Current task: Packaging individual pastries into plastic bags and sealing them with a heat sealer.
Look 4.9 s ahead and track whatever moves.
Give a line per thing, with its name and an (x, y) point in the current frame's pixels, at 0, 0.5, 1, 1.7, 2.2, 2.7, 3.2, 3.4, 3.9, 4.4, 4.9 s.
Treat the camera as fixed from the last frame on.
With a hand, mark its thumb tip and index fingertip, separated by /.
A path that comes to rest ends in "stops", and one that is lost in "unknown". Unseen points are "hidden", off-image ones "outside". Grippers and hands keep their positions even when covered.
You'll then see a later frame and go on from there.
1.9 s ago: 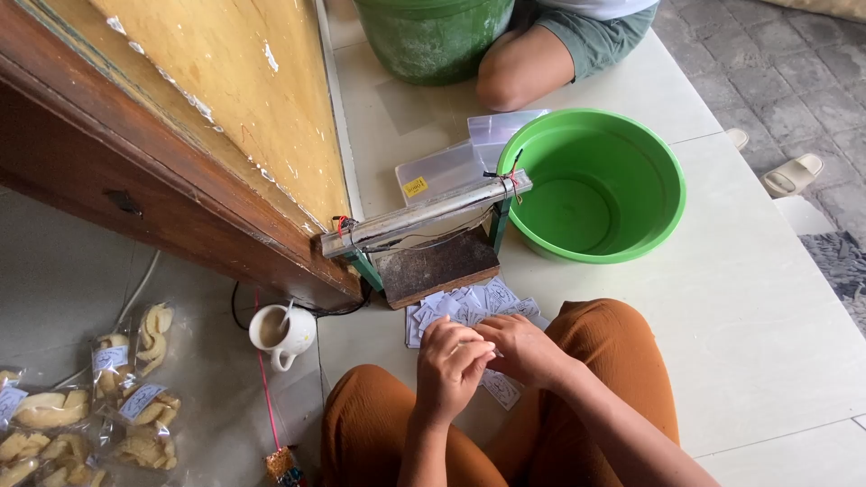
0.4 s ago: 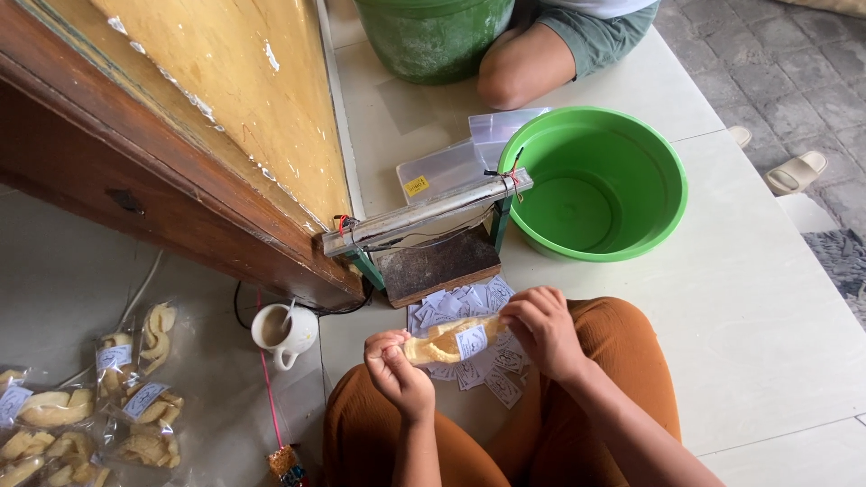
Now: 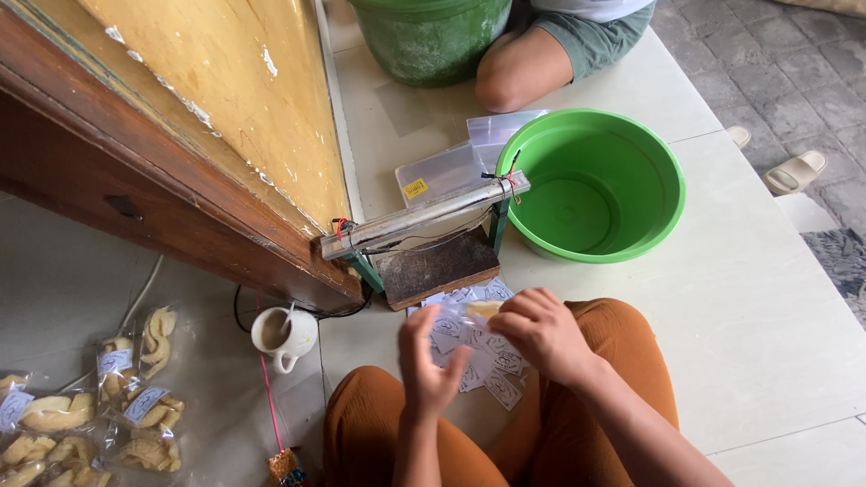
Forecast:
clear bag of curled pastries with label: (467, 322) (470, 357) (466, 348) (451, 352) (467, 368) (458, 345) (462, 328) (469, 334) (469, 362) (466, 350) (466, 333)
left hand: (466, 346)/(434, 310) (491, 360)/(460, 315) (444, 344)/(449, 346) (400, 338)/(395, 317) (441, 343)/(440, 328) (395, 340)/(403, 339) (411, 343)/(420, 344) (443, 347)/(451, 348) (448, 356)/(455, 354) (411, 331)/(418, 332) (429, 335)/(411, 311)
right hand: (489, 329)/(492, 324) (485, 343)/(475, 332) (488, 334)/(487, 328) (476, 352)/(471, 327) (485, 363)/(472, 336) (501, 332)/(498, 324) (499, 319)/(503, 294) (472, 350)/(461, 338) (473, 360)/(464, 344) (504, 326)/(502, 321) (506, 310)/(502, 291)

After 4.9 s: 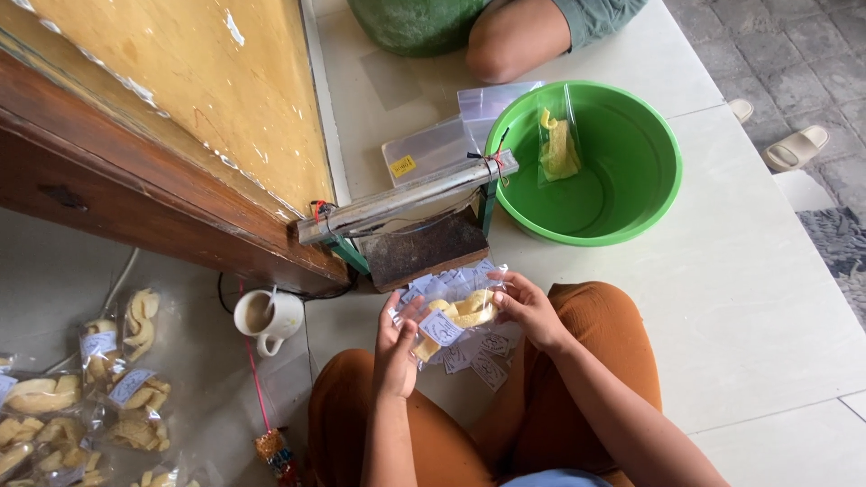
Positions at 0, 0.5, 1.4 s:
clear bag of curled pastries with label: (451, 318) (353, 364) outside
left hand: (413, 319)/(396, 294) (343, 378)/(337, 363) outside
right hand: (493, 294)/(489, 274) (491, 295)/(488, 279) (482, 307)/(478, 290)

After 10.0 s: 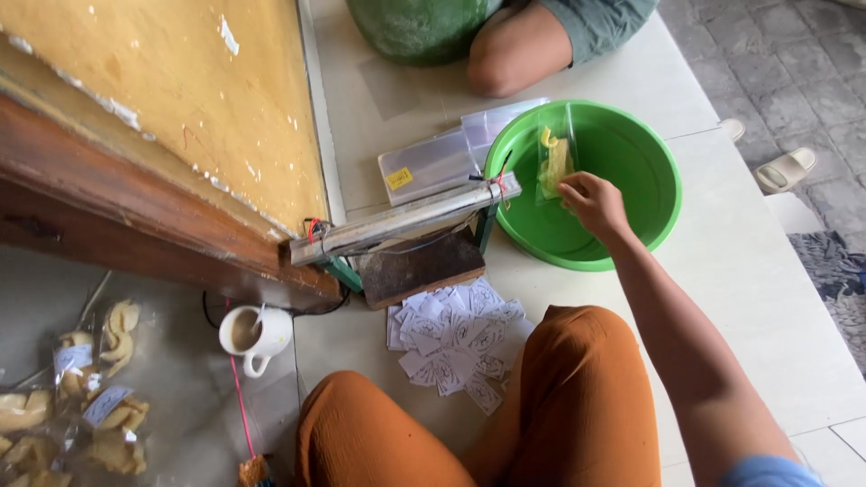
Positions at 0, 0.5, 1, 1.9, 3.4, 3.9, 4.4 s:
clear bag of long pastry strips: (555, 162) (555, 166) (565, 280) (363, 400) (472, 342) (455, 349) (436, 356)
right hand: (560, 187)/(561, 181) (547, 139)/(562, 122) (589, 306)/(610, 290) (431, 334)/(426, 314) (655, 370)/(672, 359) unknown

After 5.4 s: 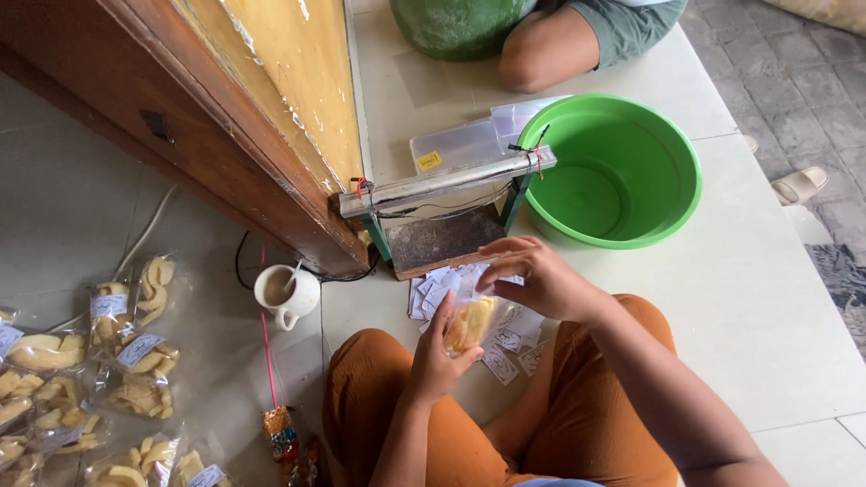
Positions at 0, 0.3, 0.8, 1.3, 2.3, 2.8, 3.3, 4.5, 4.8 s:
clear bag of long pastry strips: (470, 321) (469, 323) (475, 317) (484, 334) (494, 330) (496, 332) (504, 332) (494, 299) (481, 293)
white printed paper label: (506, 280) (500, 314) (476, 323) (485, 335) (493, 345) (498, 350) (501, 351) (488, 317) (482, 309)
left hand: (482, 349)/(450, 289) (479, 350)/(455, 292) (483, 347)/(450, 294) (508, 365)/(456, 303) (502, 371)/(458, 306) (471, 340)/(476, 339) (471, 336)/(477, 334) (472, 305)/(473, 291) (458, 303)/(452, 303)
right hand: (487, 285)/(481, 285) (503, 308)/(495, 309) (518, 273)/(502, 263) (501, 302)/(489, 292) (517, 314)/(509, 308) (526, 327)/(515, 323) (535, 323)/(524, 319) (522, 290)/(516, 274) (507, 284)/(509, 280)

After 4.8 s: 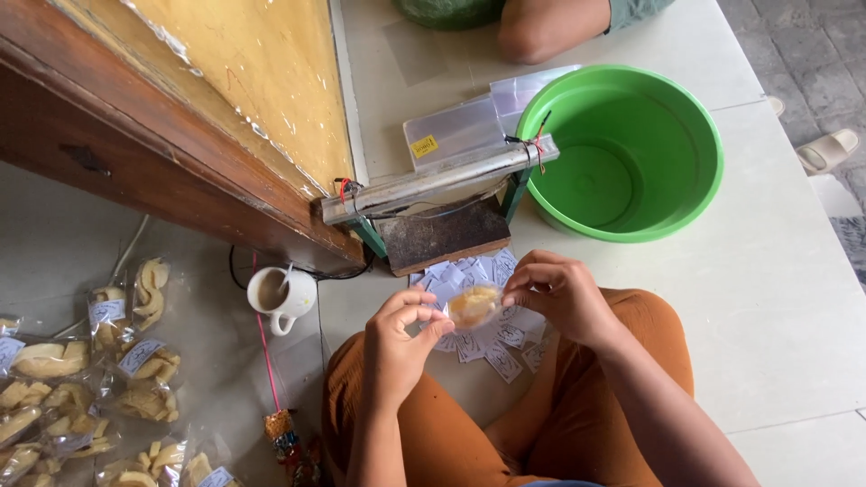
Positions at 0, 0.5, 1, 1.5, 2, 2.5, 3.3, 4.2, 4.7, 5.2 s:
clear bag of long pastry strips: (474, 307) (454, 284) (447, 258) (447, 253) (448, 254) (453, 254) (427, 333) (471, 361) stops
white printed paper label: (475, 325) (452, 288) (443, 260) (444, 255) (446, 255) (449, 255) hidden (471, 362) (464, 353) (467, 346)
left hand: (449, 318)/(442, 318) (409, 251)/(410, 252) (394, 224)/(395, 225) (394, 218)/(396, 221) (395, 218)/(398, 223) (397, 219)/(400, 222) (408, 358)/(411, 354) (408, 334)/(419, 330) (436, 322)/(439, 300) (461, 322)/(456, 301)
right hand: (501, 298)/(504, 293) (485, 227)/(485, 234) (474, 202)/(474, 208) (472, 194)/(474, 202) (474, 194)/(475, 200) (478, 194)/(478, 200) (482, 308)/(476, 302) (481, 371)/(472, 320) (478, 350)/(464, 335) (480, 342)/(472, 344)

